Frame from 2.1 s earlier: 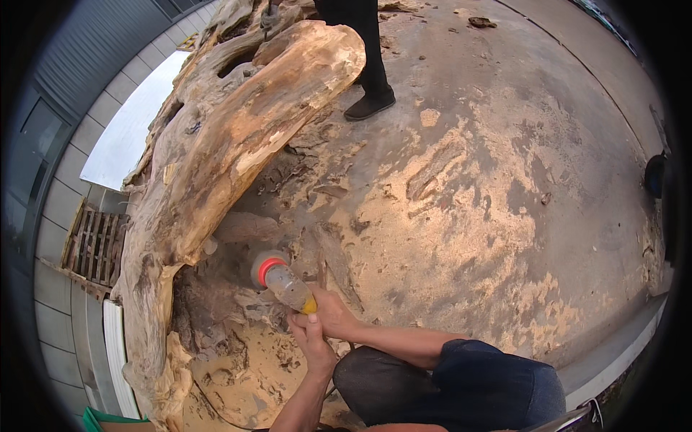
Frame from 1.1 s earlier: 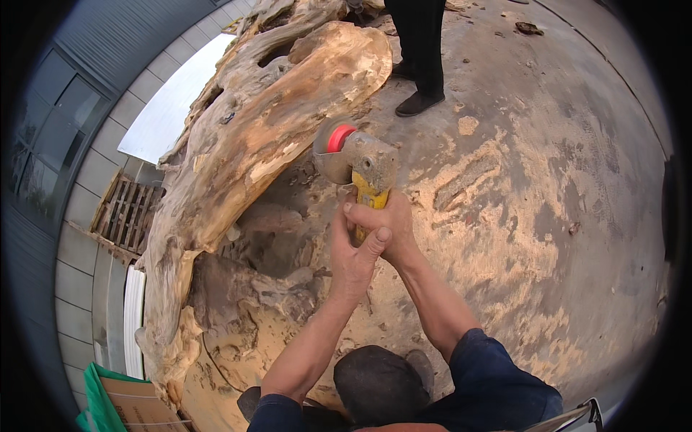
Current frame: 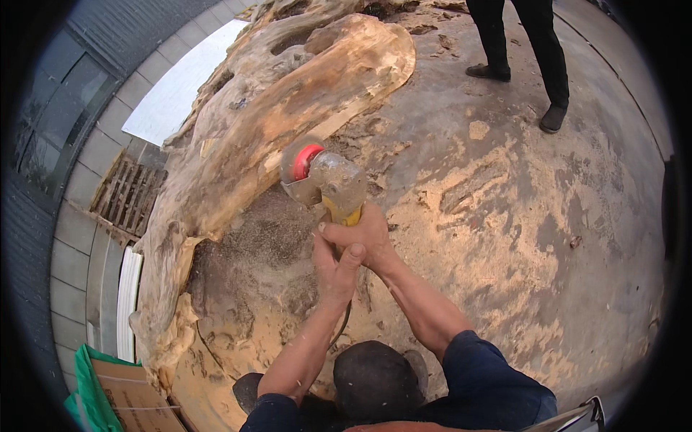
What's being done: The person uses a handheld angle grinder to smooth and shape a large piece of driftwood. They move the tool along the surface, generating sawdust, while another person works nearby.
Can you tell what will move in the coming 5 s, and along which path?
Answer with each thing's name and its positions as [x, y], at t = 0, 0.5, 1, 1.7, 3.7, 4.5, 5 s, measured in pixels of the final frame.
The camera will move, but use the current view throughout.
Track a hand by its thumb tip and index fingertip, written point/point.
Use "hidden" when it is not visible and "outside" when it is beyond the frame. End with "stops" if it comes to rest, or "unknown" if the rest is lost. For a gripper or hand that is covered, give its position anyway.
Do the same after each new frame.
yellow angle grinder with red wire brush: [337, 188] [298, 221] [303, 211] [329, 198] [280, 225] [276, 233] [258, 243]
left hand: [359, 247]/[336, 214] [326, 274]/[317, 246] [324, 268]/[324, 237] [336, 264]/[334, 227] [293, 281]/[308, 245] [279, 285]/[296, 249] [265, 288]/[283, 258]
right hand: [327, 226]/[331, 214] [306, 253]/[311, 234] [307, 248]/[314, 226] [319, 241]/[327, 222] [283, 260]/[290, 235] [273, 264]/[284, 245] [261, 272]/[269, 253]

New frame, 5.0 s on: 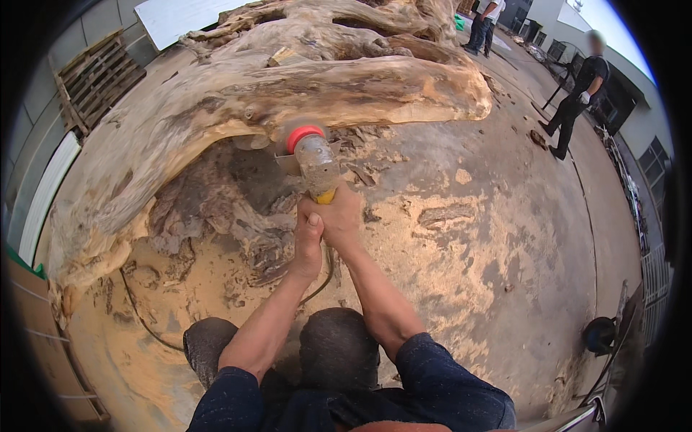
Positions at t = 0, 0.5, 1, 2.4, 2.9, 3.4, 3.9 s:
yellow angle grinder with red wire brush: [317, 168] [337, 171] [307, 167] [250, 225] [223, 248] [119, 150] [324, 49]
left hand: [313, 216]/[321, 196] [326, 219]/[331, 194] [295, 221]/[304, 197] [278, 290]/[263, 256] [267, 382]/[255, 353] unknown
right hand: [307, 198]/[321, 183] [320, 198]/[333, 185] [294, 203]/[308, 188] [245, 257]/[250, 225] [184, 293]/[208, 287] [31, 229]/[76, 200] [263, 53]/[297, 83]

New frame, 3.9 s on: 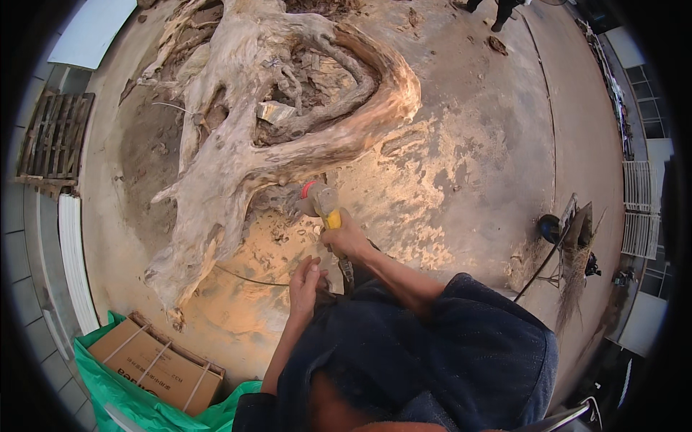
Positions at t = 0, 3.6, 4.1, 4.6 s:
yellow angle grinder with red wire brush: [327, 206] [394, 145] [377, 128] [359, 142]
left hand: [313, 265]/[312, 256] [407, 167]/[382, 156] [385, 140]/[383, 147] [364, 161]/[372, 163]

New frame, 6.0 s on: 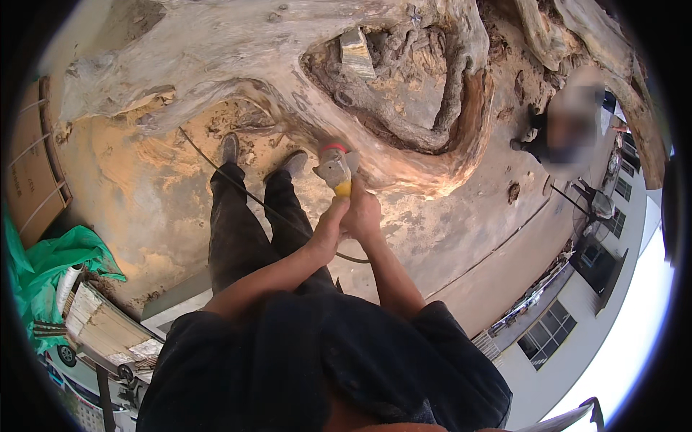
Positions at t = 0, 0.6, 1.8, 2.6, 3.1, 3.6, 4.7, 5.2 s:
yellow angle grinder with red wire brush: [337, 175] [334, 184] [364, 208] [329, 173] [320, 161] [314, 148] [316, 89] [292, 113]
left hand: [345, 199]/[358, 201] [341, 201]/[364, 209] [368, 225]/[381, 241] [332, 192]/[350, 202] [329, 182]/[347, 190] [320, 168]/[340, 177] [327, 109]/[338, 118] [294, 137]/[317, 139]
right hand: [339, 196]/[352, 187] [346, 205]/[353, 199] [365, 229]/[374, 225] [334, 195]/[343, 181] [328, 182]/[337, 170] [323, 170]/[333, 161] [324, 114]/[323, 116] [294, 142]/[311, 131]

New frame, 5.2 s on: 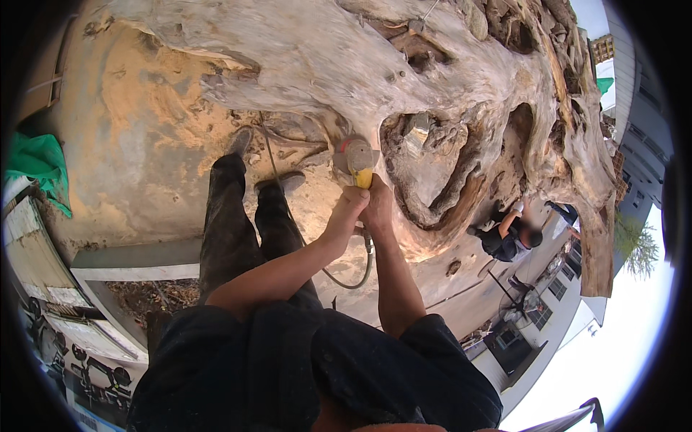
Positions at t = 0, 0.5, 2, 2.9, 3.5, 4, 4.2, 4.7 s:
yellow angle grinder with red wire brush: [360, 164] [327, 142] [318, 157] [303, 140] [321, 147] [310, 145] [293, 135] [277, 119]
left hand: [364, 191]/[368, 193] [325, 168]/[330, 168] [306, 178]/[308, 182] [293, 163]/[296, 164] [305, 169]/[308, 171] [299, 172]/[303, 173] [281, 164]/[286, 164] [261, 144]/[269, 149]
right hand: [350, 188]/[362, 182] [315, 161]/[327, 158] [299, 170]/[313, 173] [288, 154]/[301, 154] [299, 159]/[313, 162] [292, 161]/[306, 161] [276, 153]/[290, 153] [259, 137]/[277, 139]

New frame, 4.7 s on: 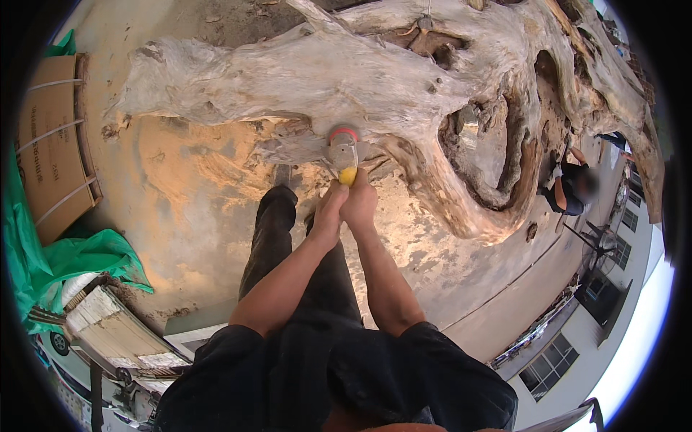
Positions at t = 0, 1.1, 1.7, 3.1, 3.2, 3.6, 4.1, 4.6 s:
yellow angle grinder with red wire brush: [345, 160] [359, 152] [407, 138] [339, 119] [319, 118] [361, 143] [343, 193] [344, 253]
left hand: [340, 188]/[348, 188] [356, 179]/[363, 181] [401, 162]/[402, 173] [336, 144]/[348, 147] [318, 142]/[333, 146] [342, 181]/[341, 176] [248, 226]/[297, 210] unknown
right hand: [334, 181]/[350, 177] [347, 174]/[365, 173] [390, 157]/[401, 158] [335, 143]/[348, 143] [319, 142]/[332, 141] [345, 167]/[353, 162] [338, 231]/[342, 226] [333, 276]/[346, 266]

